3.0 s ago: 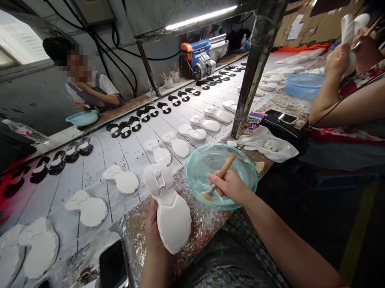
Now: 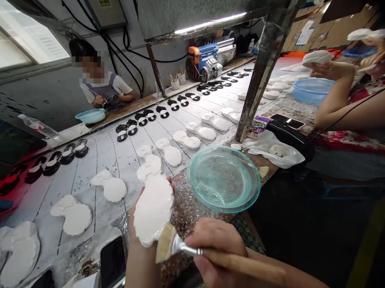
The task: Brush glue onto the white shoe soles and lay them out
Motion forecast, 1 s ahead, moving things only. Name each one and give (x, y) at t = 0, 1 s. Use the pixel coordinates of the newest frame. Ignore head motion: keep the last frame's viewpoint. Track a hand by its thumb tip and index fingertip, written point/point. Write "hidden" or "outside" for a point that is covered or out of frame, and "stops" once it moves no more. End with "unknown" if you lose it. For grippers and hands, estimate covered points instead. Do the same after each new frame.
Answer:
white shoe sole: (153, 201) (163, 218)
wooden-handled glue brush: (218, 257) (239, 212)
left hand: (148, 186)/(168, 179) (161, 193)/(182, 196)
right hand: (198, 259)/(186, 250) (226, 212)/(216, 213)

